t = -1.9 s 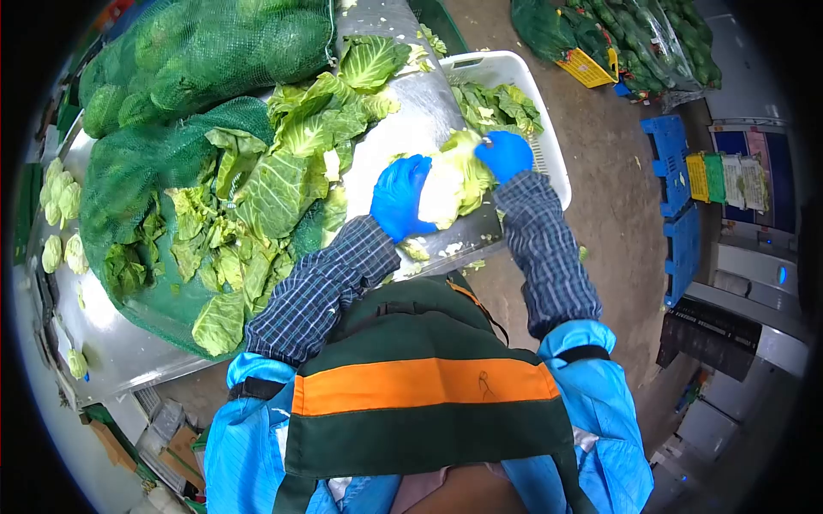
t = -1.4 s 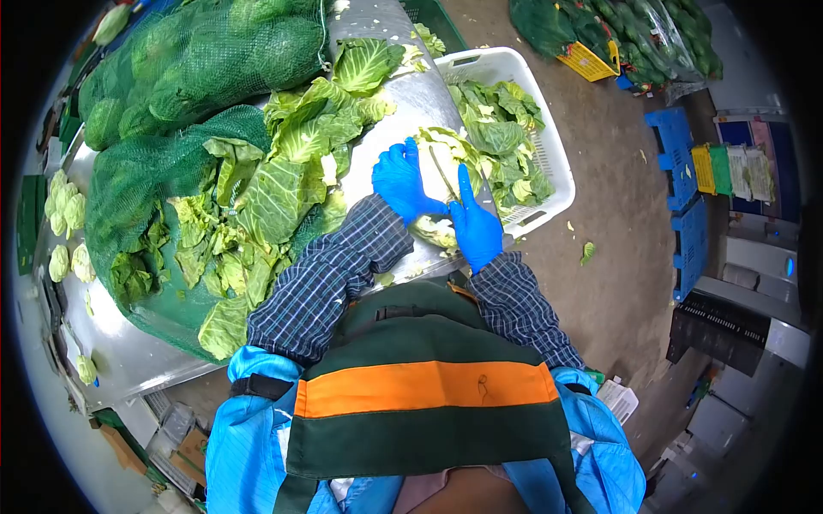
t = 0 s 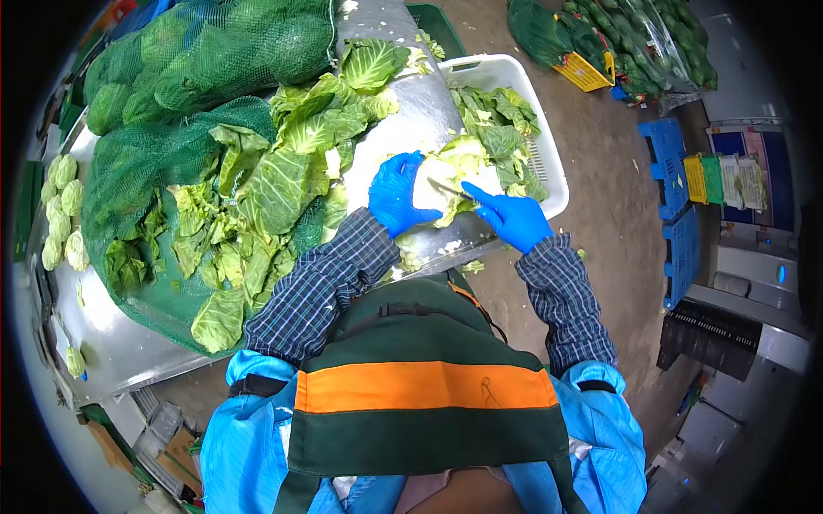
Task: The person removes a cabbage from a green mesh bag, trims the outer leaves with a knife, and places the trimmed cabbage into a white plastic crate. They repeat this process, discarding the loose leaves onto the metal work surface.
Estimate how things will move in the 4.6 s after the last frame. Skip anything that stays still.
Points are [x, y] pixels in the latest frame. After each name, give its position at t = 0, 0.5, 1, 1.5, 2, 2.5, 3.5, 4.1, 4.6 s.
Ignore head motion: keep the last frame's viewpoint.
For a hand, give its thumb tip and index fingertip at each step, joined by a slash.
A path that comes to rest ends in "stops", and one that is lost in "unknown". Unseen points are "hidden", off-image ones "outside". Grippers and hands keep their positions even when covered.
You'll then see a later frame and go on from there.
knife: [468, 198] [454, 150] [463, 159] [471, 167] [435, 175] [445, 153] [413, 172] [431, 169] [434, 183]
pale cabbage head: [437, 188] [434, 194] [429, 214] [404, 190] [392, 186] [401, 191] [397, 179] [398, 191] [384, 190]
left hand: [438, 213]/[420, 155] [437, 222]/[431, 158] [410, 244]/[423, 186] [416, 207]/[390, 167] [400, 202]/[374, 162] [404, 210]/[387, 162] [407, 194]/[386, 156] [407, 208]/[385, 166] [396, 201]/[364, 167]
right hand: [484, 207]/[473, 180] [434, 166]/[440, 144] [451, 158]/[464, 138] [469, 199]/[477, 175] [418, 191]/[424, 170] [444, 170]/[448, 166] [406, 192]/[422, 176] [440, 186]/[442, 176] [416, 207]/[438, 177]

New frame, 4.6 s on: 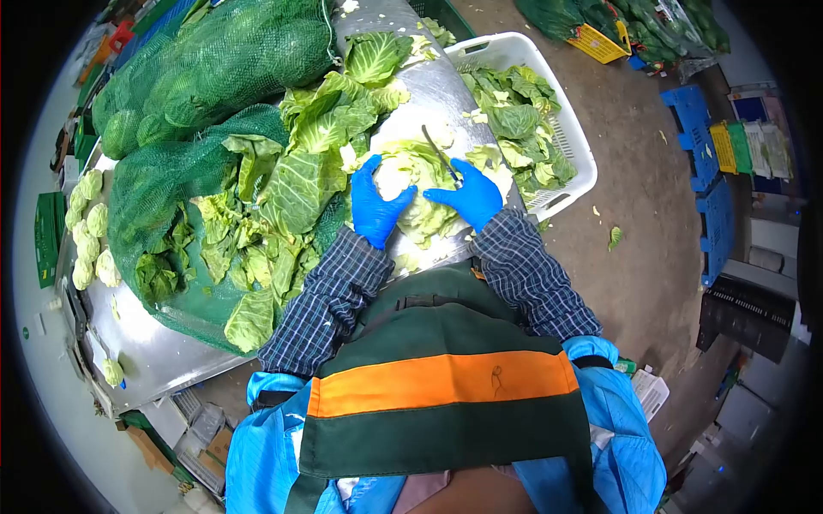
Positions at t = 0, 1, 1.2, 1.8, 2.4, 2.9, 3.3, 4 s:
knife: [450, 168] [404, 179] [441, 164] [414, 175] [293, 299] [206, 260] [199, 271] [200, 231]
pale cabbage head: [399, 180] [422, 240] [417, 239] [374, 204] [219, 343] [127, 317] [85, 272] [85, 272]
green cabbage head: [154, 276] [154, 276] [154, 276] [154, 276] [154, 276] [154, 276] [153, 283] [181, 251]
open green mesh bag: [167, 195] [167, 195] [167, 195] [167, 195] [167, 195] [167, 195] [177, 218] [168, 209]
left hand: [412, 190]/[376, 159] [397, 207]/[419, 203] [400, 217]/[418, 218] [381, 223]/[380, 197] [194, 384]/[186, 365] [123, 304]/[119, 299] [141, 265]/[138, 268] [180, 255]/[165, 238]
right hand: [434, 194]/[455, 161] [408, 217]/[405, 193] [438, 173]/[442, 165] [395, 196]/[388, 181] [312, 343]/[309, 339] [210, 294]/[216, 287] [202, 303]/[206, 297] [199, 253]/[202, 234]

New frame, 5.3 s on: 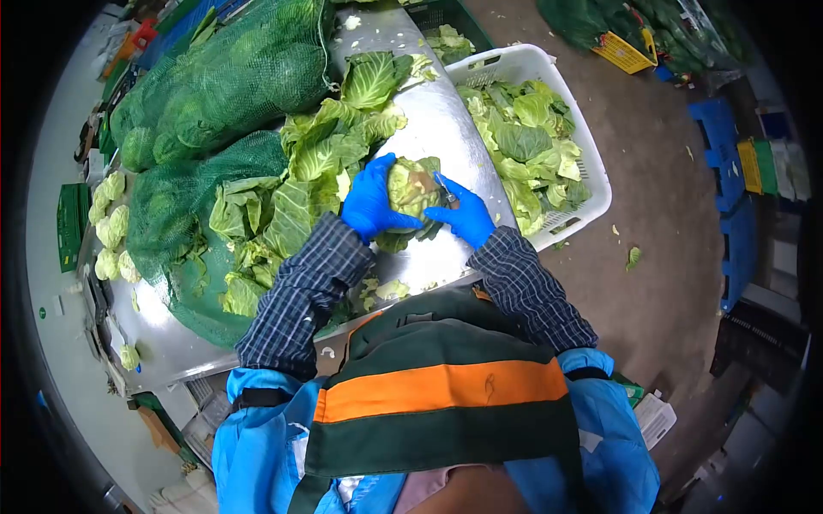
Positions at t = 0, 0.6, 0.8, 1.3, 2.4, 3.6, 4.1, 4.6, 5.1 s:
knife: [446, 195] [451, 200] hidden hidden [441, 196] hidden hidden hidden [446, 175]
green cabbage head: [411, 189] [426, 178] [428, 183] [416, 177] [405, 197] [403, 188] [421, 187] [406, 186] [425, 183]
left hand: [415, 222]/[389, 155] [439, 206]/[405, 150] [445, 200]/[412, 159] [427, 201]/[402, 157] [416, 229]/[379, 182] [422, 214]/[380, 163] [427, 218]/[401, 161] [414, 215]/[389, 167] [442, 215]/[415, 160]
right hand: [430, 207]/[442, 173] [454, 206]/[459, 197] [457, 207]/[461, 200] [454, 187]/[459, 173] [439, 209]/[447, 193] [437, 193]/[441, 165] [477, 164]/[478, 140] [437, 194]/[446, 167] [455, 193]/[458, 161]

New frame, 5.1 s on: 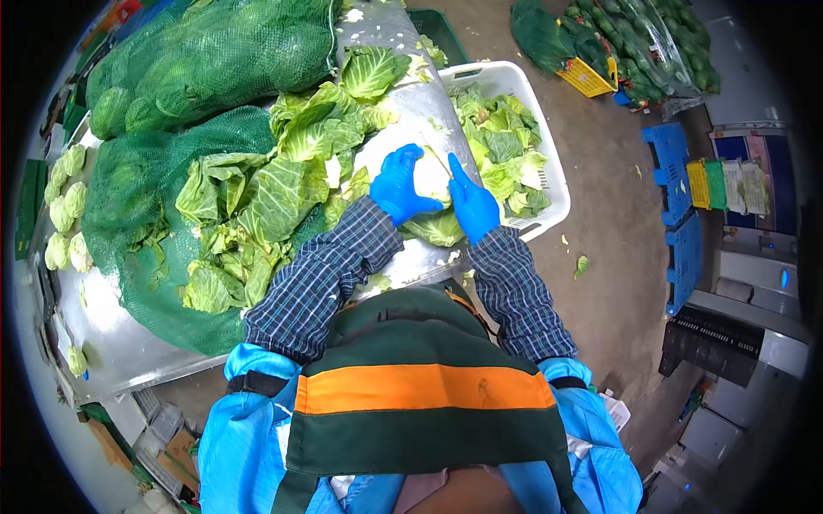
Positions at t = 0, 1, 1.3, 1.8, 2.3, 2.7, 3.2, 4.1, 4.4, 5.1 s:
knife: [444, 168] [445, 201] [450, 198] [471, 171] [463, 178] [457, 185] [447, 196] [457, 185] [456, 177] [445, 185]
green cabbage head: [426, 173] [431, 180] [432, 177] [424, 210] [407, 195] [421, 189] [426, 182] [405, 192] [406, 193] [391, 202]
left hand: [438, 206]/[418, 151] [437, 205]/[419, 153] [437, 203]/[426, 151] [413, 232]/[420, 184] [399, 225]/[386, 173] [397, 198]/[405, 155] [433, 212]/[420, 151] [411, 222]/[384, 168] [410, 223]/[383, 170] [387, 236]/[362, 180]
right hand: [452, 186]/[456, 157] [456, 220]/[461, 185] [461, 220]/[464, 188] [471, 175]/[470, 172] [435, 211]/[452, 177] [443, 191]/[453, 161] [449, 206]/[458, 176] [435, 204]/[450, 182] [443, 207]/[446, 189] [435, 188]/[438, 179]

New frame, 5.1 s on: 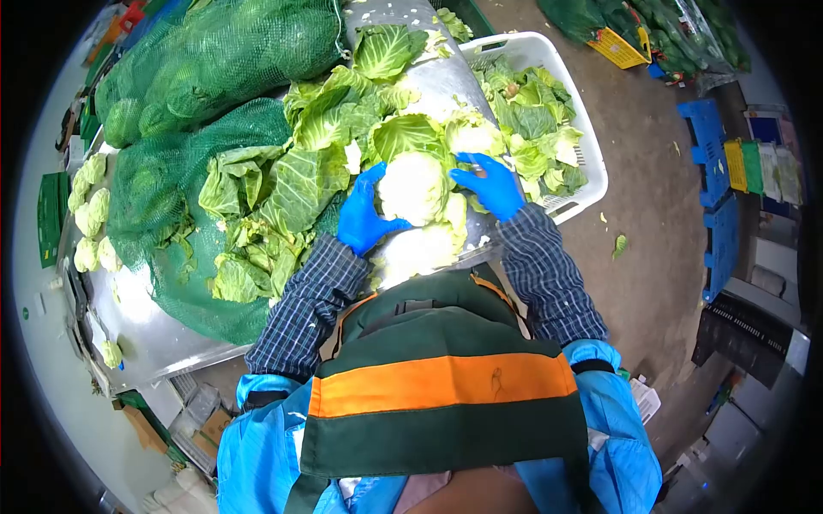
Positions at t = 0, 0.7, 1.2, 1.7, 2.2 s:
knife: [471, 167] [455, 154] [455, 176] [451, 154] [478, 122]
green cabbage head: [413, 188] [411, 183] [410, 179] [407, 174] [355, 182]
left hand: [410, 223]/[381, 166] [419, 218]/[390, 152] [419, 210]/[389, 148] [423, 196]/[383, 146] [329, 197]/[332, 157]
right hand: [459, 171]/[463, 161] [435, 166]/[442, 151] [441, 189]/[446, 168] [435, 171]/[440, 166] [464, 141]/[477, 133]

